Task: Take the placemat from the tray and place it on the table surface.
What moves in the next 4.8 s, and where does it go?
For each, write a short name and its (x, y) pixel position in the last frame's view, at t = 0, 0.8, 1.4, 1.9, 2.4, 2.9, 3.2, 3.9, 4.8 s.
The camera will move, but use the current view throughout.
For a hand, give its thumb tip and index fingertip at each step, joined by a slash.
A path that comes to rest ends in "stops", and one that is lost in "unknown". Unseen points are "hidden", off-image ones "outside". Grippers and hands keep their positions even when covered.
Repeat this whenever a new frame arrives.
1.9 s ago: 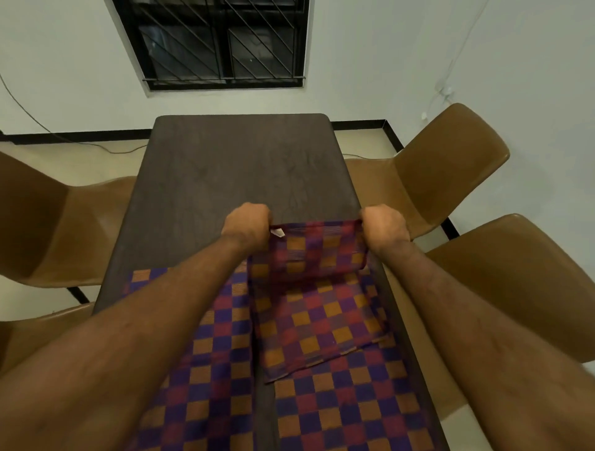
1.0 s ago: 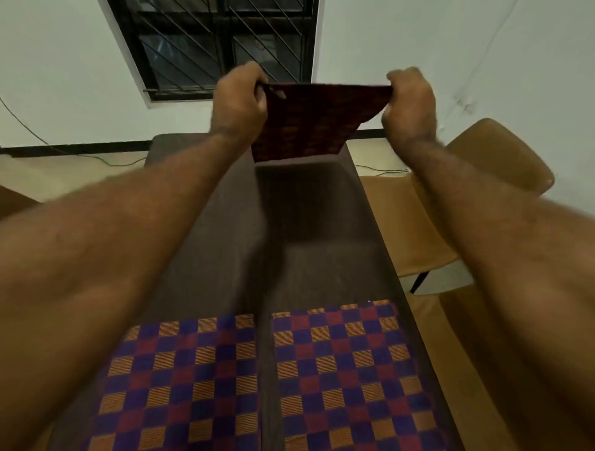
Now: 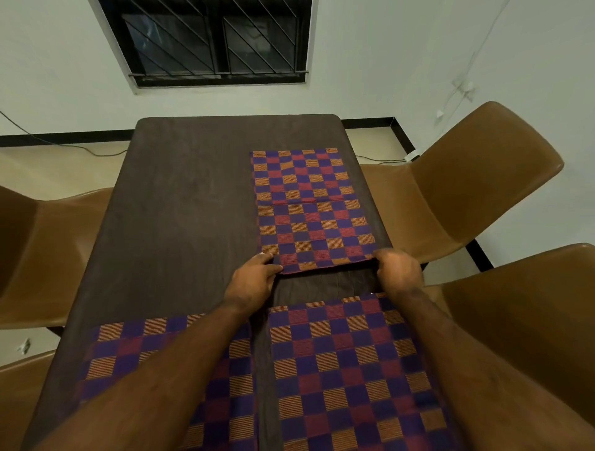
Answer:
left hand: (276, 271)/(280, 263) (278, 274)/(280, 265) (271, 219)/(267, 225) (272, 194)/(273, 186) (273, 195)/(266, 175) (288, 216)/(270, 196) (289, 222)/(271, 196) (444, 359)/(421, 293) unknown
right hand: (381, 266)/(374, 265) (379, 272)/(374, 268) (349, 267)/(352, 255) (339, 270)/(343, 253) (337, 261)/(342, 246) (337, 262)/(342, 246) (337, 261)/(343, 243) (501, 421)/(523, 379) unknown

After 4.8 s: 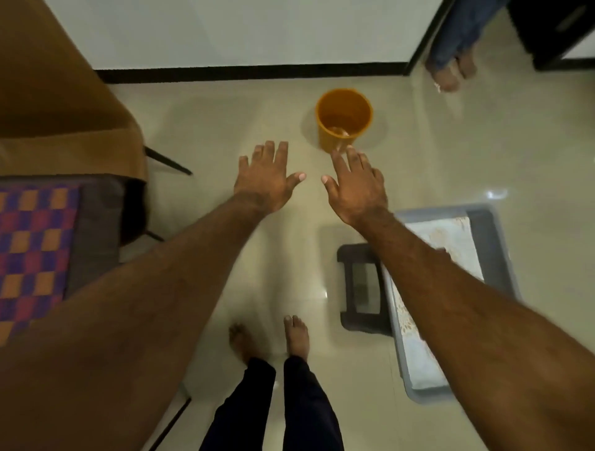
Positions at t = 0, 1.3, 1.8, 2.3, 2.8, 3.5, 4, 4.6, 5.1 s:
purple and orange checkered placemat: hidden (450, 292) (438, 214) (149, 151) outside outside outside outside outside
left hand: (302, 171)/(280, 143) (415, 285)/(427, 278) (414, 205)/(421, 193) (93, 167)/(85, 153) outside outside outside outside outside
right hand: (326, 176)/(336, 151) (425, 315)/(441, 301) (460, 240)/(469, 210) (177, 142)/(165, 131) outside outside outside outside outside

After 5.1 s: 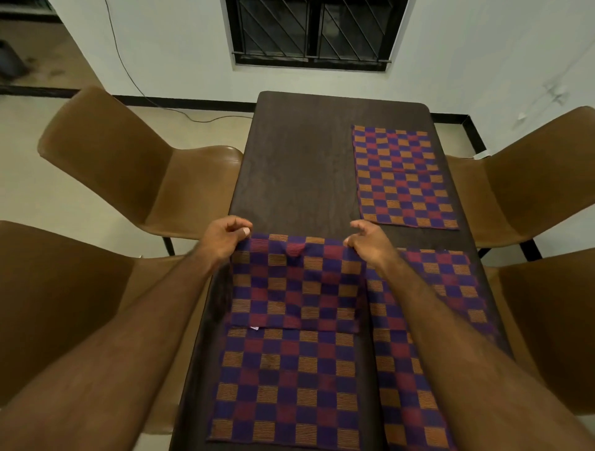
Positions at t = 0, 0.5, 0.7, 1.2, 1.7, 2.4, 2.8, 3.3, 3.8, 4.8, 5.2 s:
purple and orange checkered placemat: (295, 284) (294, 285) (294, 286) (293, 286) (294, 294) (296, 270) (302, 114) (305, 101) (297, 150) (298, 164) (298, 164)
left hand: (248, 231)/(251, 227) (275, 317)/(270, 303) (272, 321)/(275, 305) (264, 308)/(261, 312) (260, 285)/(265, 287) (268, 192)/(263, 193) (258, 0)/(262, 4) (256, 95)/(258, 90) (262, 188)/(265, 185) (258, 205)/(260, 201) (261, 203)/(260, 200)
right hand: (348, 241)/(349, 226) (295, 321)/(300, 284) (296, 336)/(299, 294) (311, 316)/(305, 295) (333, 303)/(321, 288) (345, 187)/(344, 189) (365, 16)/(360, 18) (343, 117)/(342, 96) (327, 205)/(327, 183) (329, 217)/(329, 198) (326, 215)/(326, 202)

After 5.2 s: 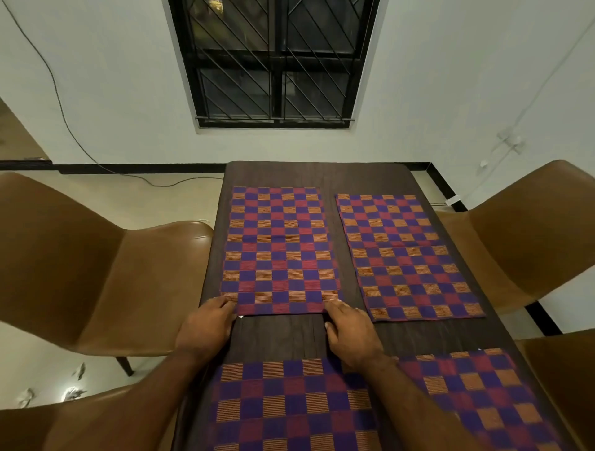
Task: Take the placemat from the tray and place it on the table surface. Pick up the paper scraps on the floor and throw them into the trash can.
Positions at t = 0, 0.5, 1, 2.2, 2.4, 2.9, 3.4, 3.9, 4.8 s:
purple and orange checkered placemat: (279, 244) (289, 253) stops
left hand: (238, 313)/(237, 306) (254, 306)/(242, 278) (271, 283)/(248, 238) outside outside outside outside outside outside
right hand: (327, 321)/(324, 301) (316, 321)/(328, 290) (341, 317)/(359, 273) outside outside unknown

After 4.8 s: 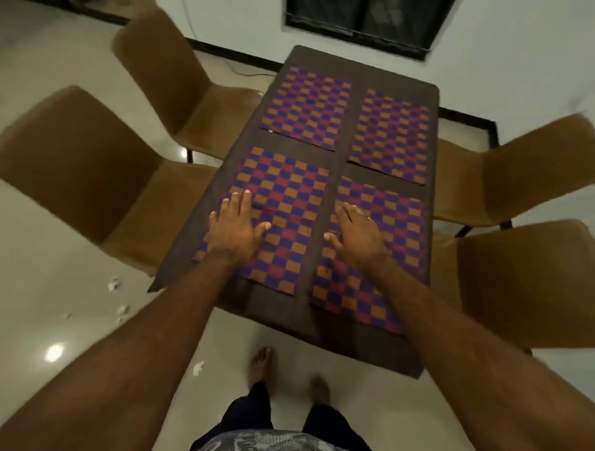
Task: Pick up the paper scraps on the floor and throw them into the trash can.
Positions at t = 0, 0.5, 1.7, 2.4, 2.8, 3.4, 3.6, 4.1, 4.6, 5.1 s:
left hand: (263, 223)/(239, 194) (142, 316)/(89, 310) (170, 440)/outside outside (213, 449)/outside (218, 422)/(217, 419) (218, 430)/(220, 426) (221, 446)/(222, 442) (219, 434)/(219, 427) (182, 415)/(186, 415)
right hand: (324, 234)/(335, 205) (225, 276)/(216, 241) (194, 402)/(183, 385) (225, 427)/(215, 428) (228, 429)/(225, 428) (214, 423)/(209, 406) (222, 412)/(216, 404) (233, 407)/(224, 412) (232, 386)/(222, 389) (198, 368)/(194, 370)

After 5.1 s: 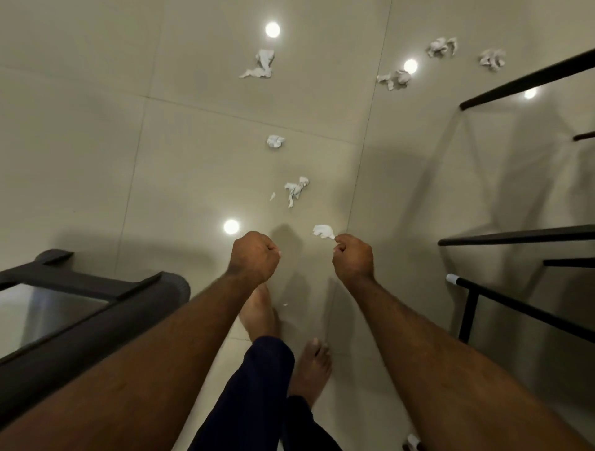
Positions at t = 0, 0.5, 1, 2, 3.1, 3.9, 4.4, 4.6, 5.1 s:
flat crumpled paper scrap: (324, 231) (310, 233) hidden hidden hidden hidden hidden hidden hidden
long twisted paper scrap: (296, 190) (296, 190) (297, 188) hidden (258, 184) hidden hidden hidden hidden
crumpled paper ball: (275, 141) (275, 141) (275, 141) (275, 141) (275, 141) (264, 125) hidden hidden hidden
left hand: (276, 252)/(276, 259) (265, 224)/(277, 221) (254, 212)/(265, 206) (246, 204)/(257, 198) (252, 178)/(259, 177) (241, 108)/(254, 134) (251, 53)/(266, 84) (237, 50)/(249, 76) (221, 71)/(226, 81)
right hand: (343, 250)/(335, 241) (315, 228)/(318, 215) (317, 184)/(308, 171) (276, 200)/(267, 197) (272, 159)/(266, 140) (267, 125)/(268, 102) (265, 76)/(269, 52) (266, 58)/(259, 45) (256, 76)/(255, 52)

